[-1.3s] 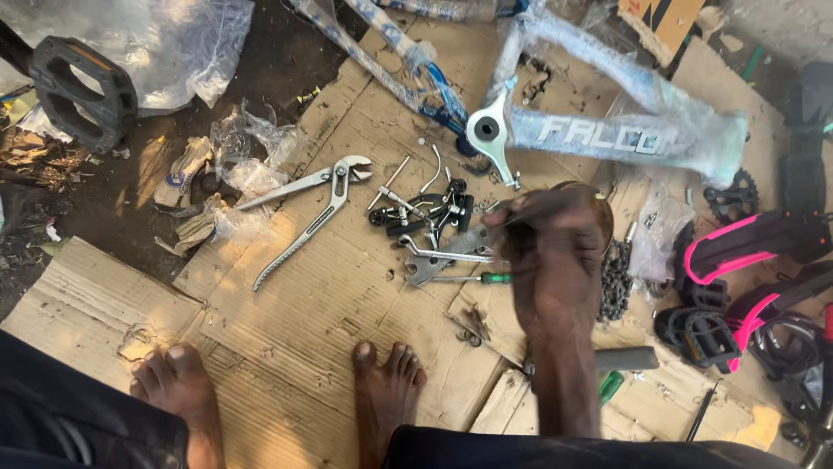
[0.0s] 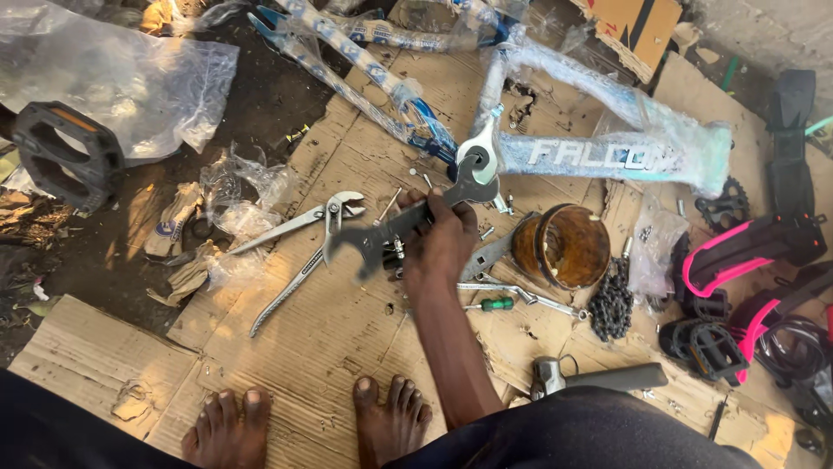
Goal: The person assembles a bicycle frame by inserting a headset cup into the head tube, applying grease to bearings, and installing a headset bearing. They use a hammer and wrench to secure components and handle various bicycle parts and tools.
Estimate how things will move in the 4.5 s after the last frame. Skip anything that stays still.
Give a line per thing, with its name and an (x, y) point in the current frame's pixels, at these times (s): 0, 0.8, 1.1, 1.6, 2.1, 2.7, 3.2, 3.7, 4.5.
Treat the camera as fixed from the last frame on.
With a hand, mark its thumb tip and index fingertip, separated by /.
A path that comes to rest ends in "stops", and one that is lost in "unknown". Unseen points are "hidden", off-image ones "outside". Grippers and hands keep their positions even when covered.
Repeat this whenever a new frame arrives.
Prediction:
dark flat double-ended wrench: (414, 218) (482, 248) (549, 221) (492, 251) (541, 220) (570, 167) (568, 213) (581, 143) (629, 148)
left hand: (263, 402)/(253, 389) (257, 403)/(247, 396) (261, 403)/(254, 390) (264, 400)/(258, 386) (270, 408)/(256, 393) (269, 410)/(264, 395) (275, 410)/(267, 395) (274, 392)/(266, 376) (271, 391)/(262, 378)
right hand: (432, 191)/(438, 191) (471, 215)/(468, 218) (515, 207)/(510, 213) (489, 234)/(480, 232) (515, 196)/(513, 214) (528, 169)/(540, 187) (534, 195)/(539, 217) (540, 146)/(550, 156) (573, 132)/(575, 120)

